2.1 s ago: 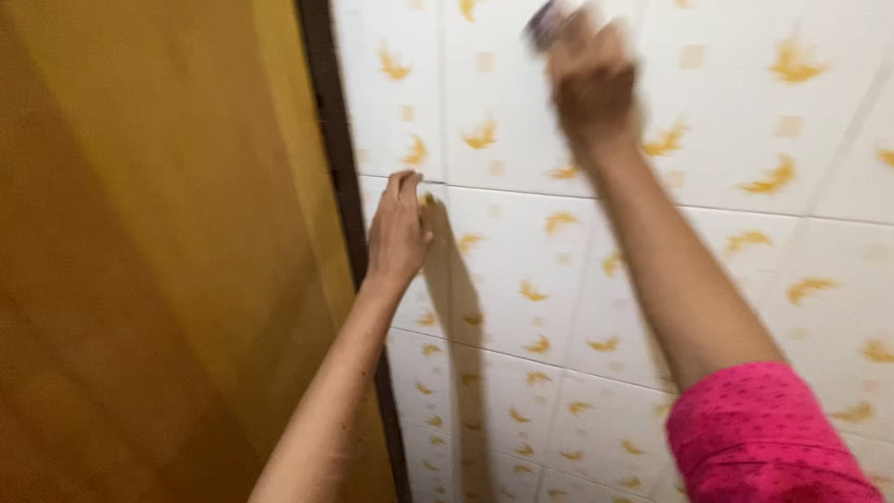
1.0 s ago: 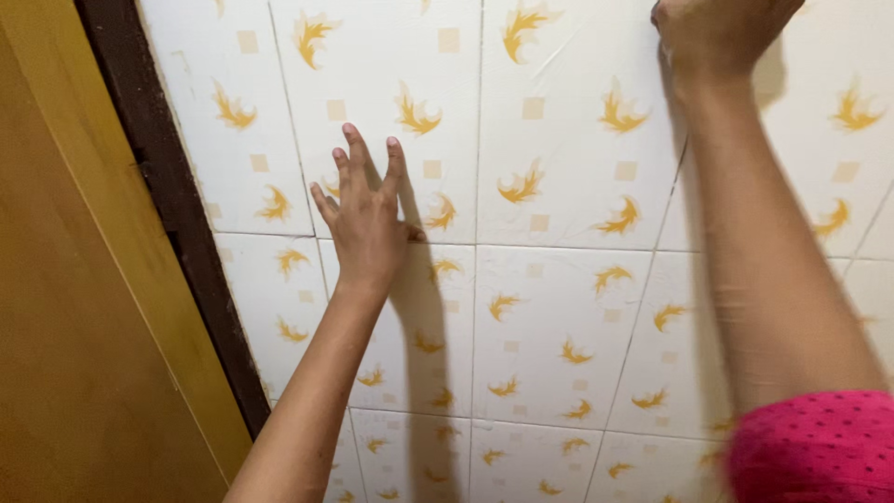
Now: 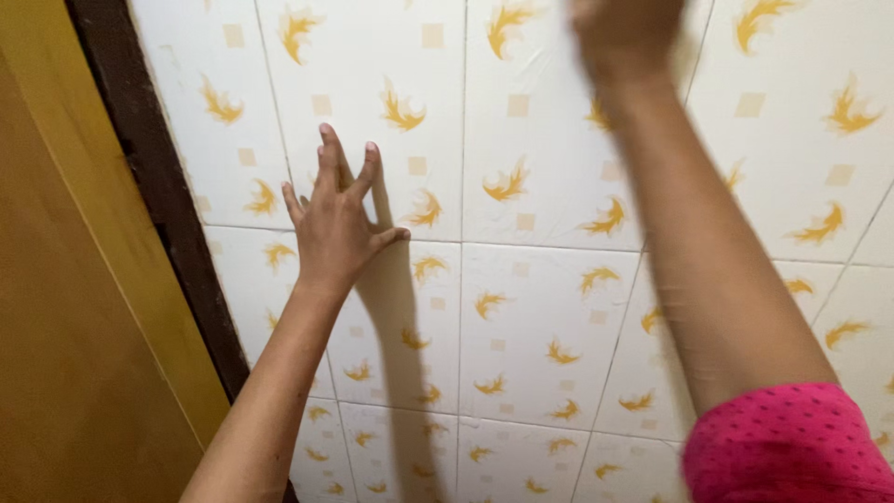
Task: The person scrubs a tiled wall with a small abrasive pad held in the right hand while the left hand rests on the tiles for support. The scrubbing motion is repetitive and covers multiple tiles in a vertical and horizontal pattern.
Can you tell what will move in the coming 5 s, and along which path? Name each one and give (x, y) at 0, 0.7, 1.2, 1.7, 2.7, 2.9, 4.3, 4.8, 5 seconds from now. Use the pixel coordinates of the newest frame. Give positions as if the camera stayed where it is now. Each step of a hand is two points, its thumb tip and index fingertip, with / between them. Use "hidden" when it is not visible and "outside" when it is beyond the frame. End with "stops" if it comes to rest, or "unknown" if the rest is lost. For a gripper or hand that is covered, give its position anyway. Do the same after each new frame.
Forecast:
small purple-grey scrub pad: hidden hidden (502, 137) (502, 240) (762, 110) (505, 261) outside outside outside
left hand: (409, 244)/(374, 147) (406, 254)/(365, 162) (398, 260)/(364, 171) (401, 264)/(366, 181) (394, 258)/(359, 184) (392, 253)/(359, 180) (393, 241)/(366, 176) (518, 244)/(500, 162) (538, 247)/(488, 153)
right hand: (562, 84)/(572, 68) (591, 73)/(605, 67) (532, 160)/(522, 144) (522, 248)/(518, 236) (727, 140)/(743, 135) (542, 260)/(535, 249) outside outside outside

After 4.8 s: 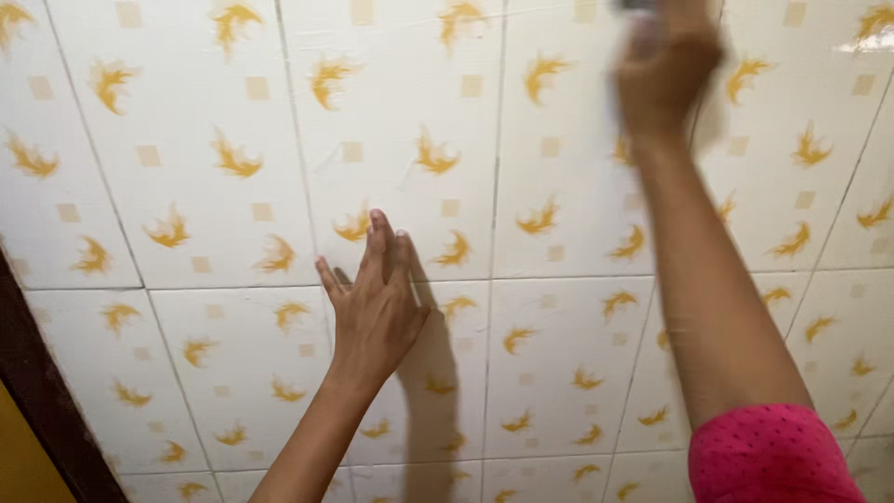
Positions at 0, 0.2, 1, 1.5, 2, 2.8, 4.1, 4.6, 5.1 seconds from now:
small purple-grey scrub pad: (640, 11) (764, 3) (413, 29) outside (504, 36) (485, 110) (499, 266) (768, 196) (813, 87)
left hand: (419, 303)/(395, 233) (437, 303)/(384, 226) (427, 313)/(405, 228) (407, 318)/(412, 239) (408, 318)/(408, 242) (408, 322)/(405, 242) (403, 299)/(406, 228) (380, 297)/(405, 234) (413, 318)/(407, 231)
right hand: (651, 32)/(652, 3) (753, 33)/(768, 15) (450, 37)/(446, 21) (533, 18)/(539, 2) unknown

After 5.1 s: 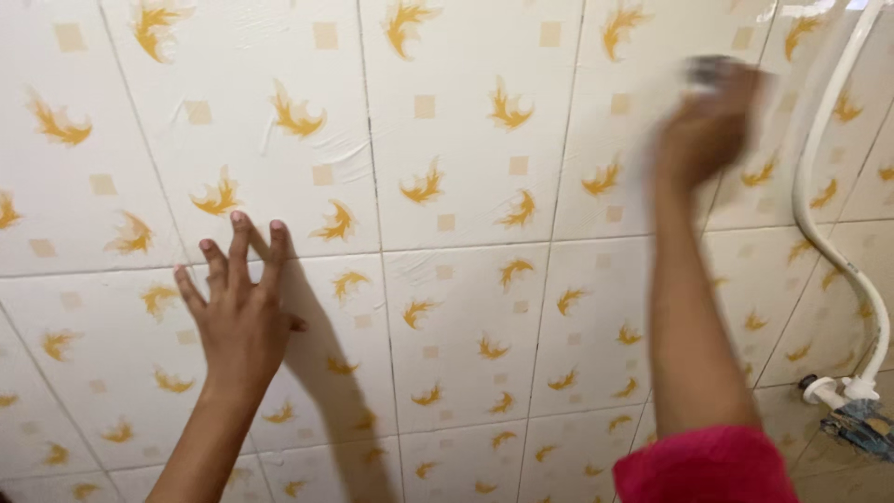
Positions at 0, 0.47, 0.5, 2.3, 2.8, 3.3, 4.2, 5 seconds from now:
small purple-grey scrub pad: (710, 75) outside outside hidden (815, 7) (682, 285) (760, 339) (770, 303)
left hand: (300, 323)/(280, 227) (311, 336)/(288, 240) (312, 337)/(288, 240) (323, 328)/(281, 249) (320, 333)/(280, 249) (321, 340)/(284, 260) (344, 456)/(325, 403) (336, 466)/(323, 405)
right hand: (671, 124)/(672, 109) outside outside unknown

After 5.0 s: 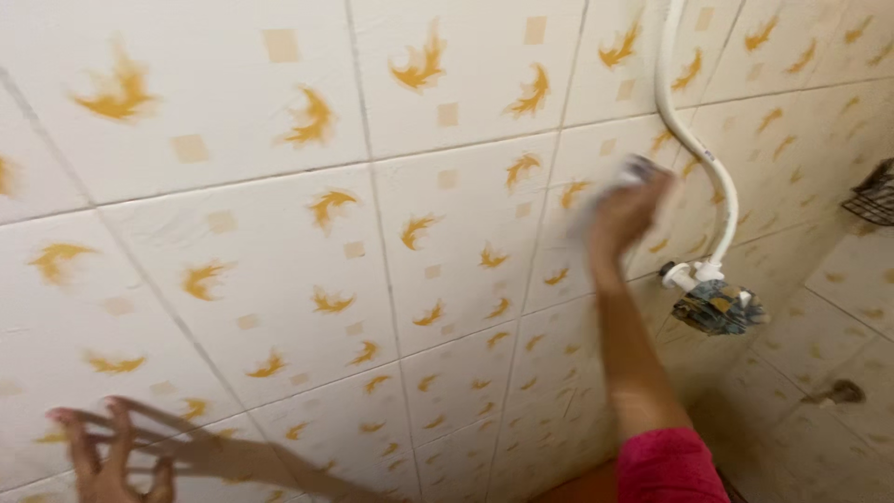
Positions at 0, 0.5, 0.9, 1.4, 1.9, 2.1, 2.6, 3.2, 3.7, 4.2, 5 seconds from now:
small purple-grey scrub pad: (636, 173) (654, 229) (612, 269) (541, 294) (392, 308) (351, 255) (378, 204) (425, 169) (448, 258) (477, 322) (432, 185)
left hand: (163, 454)/(112, 395) (169, 465)/(122, 401) (154, 471)/(114, 412) (155, 465)/(116, 390) (198, 430)/(115, 383) (259, 390)/(183, 350) (281, 392)/(226, 324) (287, 386)/(208, 324) (288, 372)/(199, 321) (299, 373)/(206, 322) (252, 388)/(220, 325)
right hand: (623, 198)/(628, 183) (636, 235)/(644, 228) (611, 271)/(612, 273) (577, 296)/(573, 291) (424, 302)/(412, 289) (364, 276)/(348, 258) (398, 231)/(375, 217) (437, 201)/(429, 201) (460, 259)/(453, 256) (483, 315)/(477, 312) (438, 213)/(438, 207)

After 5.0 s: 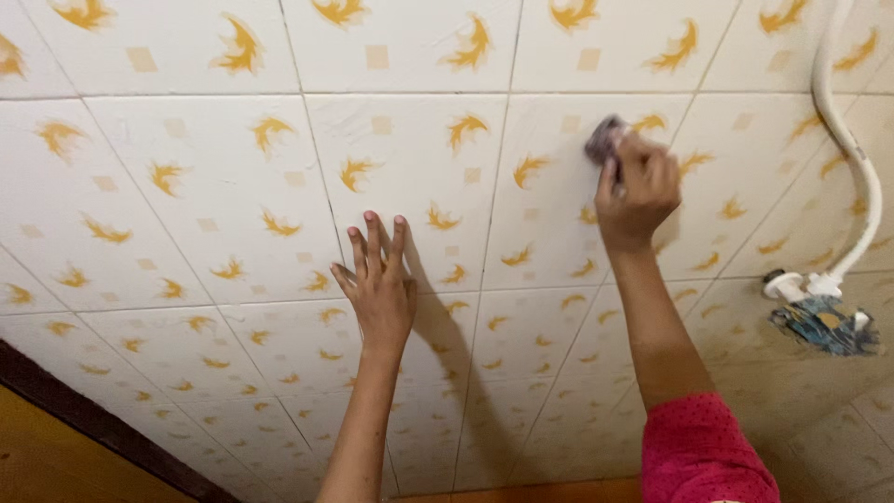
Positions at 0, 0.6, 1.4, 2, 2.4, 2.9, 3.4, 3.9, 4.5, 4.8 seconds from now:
small purple-grey scrub pad: (608, 141) (594, 290) (529, 297) (483, 307) (406, 314) (392, 317) (504, 182) (558, 175) (573, 140) (489, 306)
left hand: (402, 283)/(400, 222) (391, 285)/(402, 233) (351, 339)/(335, 281) (308, 362)/(297, 306) (307, 370)/(299, 311) (301, 373)/(302, 316) (315, 373)/(297, 319) (328, 366)/(298, 316) (335, 364)/(301, 315) (344, 372)/(299, 314)
right hand: (604, 169)/(608, 162) (568, 295)/(578, 290) (530, 306)/(539, 302) (475, 310)/(485, 303) (409, 325)/(414, 312) (392, 329)/(400, 318) (518, 210)/(511, 200) (570, 197)/(559, 187) (585, 176)/(578, 160) (497, 300)/(487, 290)

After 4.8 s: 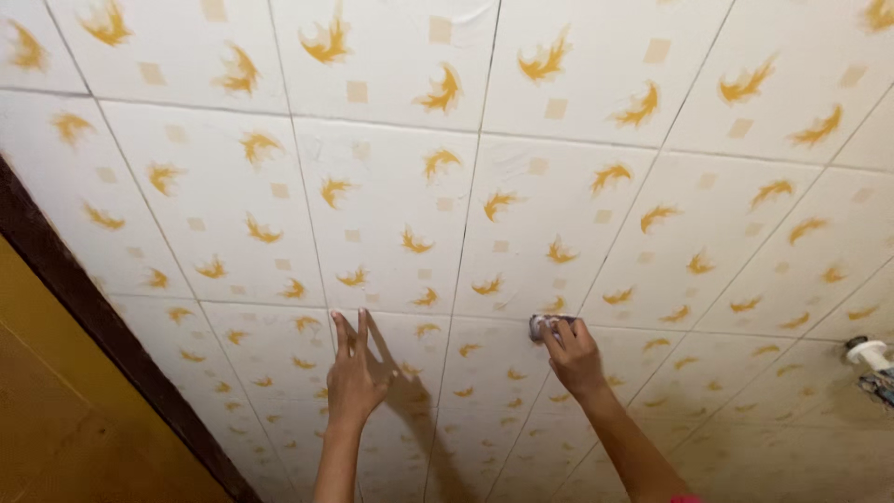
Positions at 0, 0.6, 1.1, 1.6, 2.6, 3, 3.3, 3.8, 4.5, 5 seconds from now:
small purple-grey scrub pad: (548, 328) (511, 324) (473, 264) (488, 168) (462, 236) (460, 335) (499, 122) (471, 272) (460, 170) (383, 310)
left hand: (393, 377)/(357, 313) (385, 374)/(361, 313) (376, 381)/(358, 318) (375, 383)/(356, 322) (374, 379)/(359, 319) (382, 383)/(364, 321) (388, 385)/(360, 321) (387, 394)/(365, 321) (379, 397)/(356, 326) (349, 384)/(315, 330)
right hand: (556, 323)/(547, 311) (520, 315)/(508, 311) (488, 262)/(477, 261) (512, 201)/(500, 184) (469, 240)/(467, 238) (446, 326)/(446, 320) (510, 165)/(504, 153) (469, 278)/(466, 271) (473, 195)/(465, 194) (392, 303)/(388, 299)

